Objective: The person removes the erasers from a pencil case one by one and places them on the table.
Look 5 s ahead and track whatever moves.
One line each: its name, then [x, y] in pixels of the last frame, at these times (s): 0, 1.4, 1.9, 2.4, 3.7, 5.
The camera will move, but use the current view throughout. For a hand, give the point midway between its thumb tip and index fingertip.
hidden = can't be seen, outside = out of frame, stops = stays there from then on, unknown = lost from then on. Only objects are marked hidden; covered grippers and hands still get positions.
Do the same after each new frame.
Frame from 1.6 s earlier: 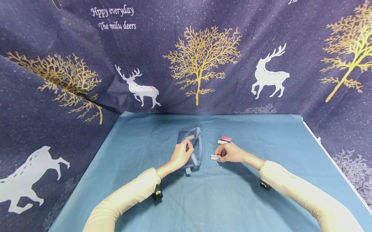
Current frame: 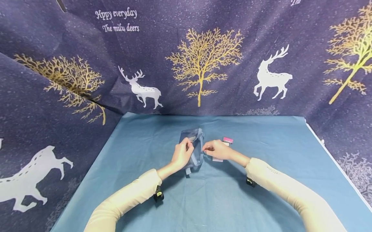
right hand: [203, 152] [195, 152] [194, 154] stops

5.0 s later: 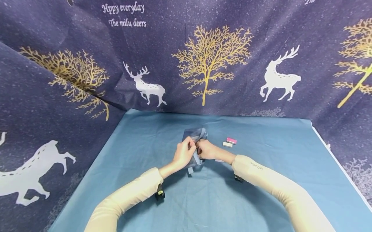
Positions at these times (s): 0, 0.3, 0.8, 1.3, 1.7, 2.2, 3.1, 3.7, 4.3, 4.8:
small cream-white eraser: hidden hidden [198, 151] [200, 151] [202, 150] [203, 150] [208, 148] [213, 145] [216, 142] [218, 140]
right hand: [197, 155] [197, 155] [197, 153] [199, 152] [201, 152] [201, 152] [207, 150] [211, 147] [214, 143] [216, 141]

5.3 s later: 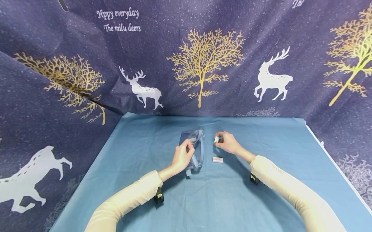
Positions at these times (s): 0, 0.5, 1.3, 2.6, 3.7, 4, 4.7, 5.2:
right hand: [215, 140] [217, 137] [218, 135] [215, 136] [200, 146] [196, 148] [193, 152] [195, 157]

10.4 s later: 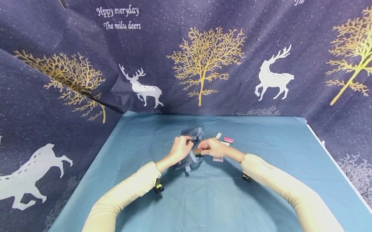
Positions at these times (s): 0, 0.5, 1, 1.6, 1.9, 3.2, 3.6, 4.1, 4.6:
brown and green eraser: [198, 151] [201, 151] [203, 150] [207, 150] [209, 148] [214, 149] [216, 149] [218, 150] [221, 149]
right hand: [199, 152] [202, 151] [204, 151] [208, 150] [211, 149] [216, 150] [218, 150] [220, 150] [223, 150]

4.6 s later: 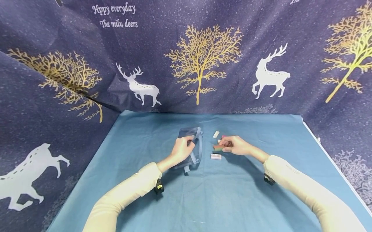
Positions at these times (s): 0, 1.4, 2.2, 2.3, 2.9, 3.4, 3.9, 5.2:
brown and green eraser: [219, 148] [228, 153] [229, 156] stops
right hand: [221, 149] [231, 154] [232, 157] [231, 157] [226, 149] [221, 147] [214, 147] [203, 145]

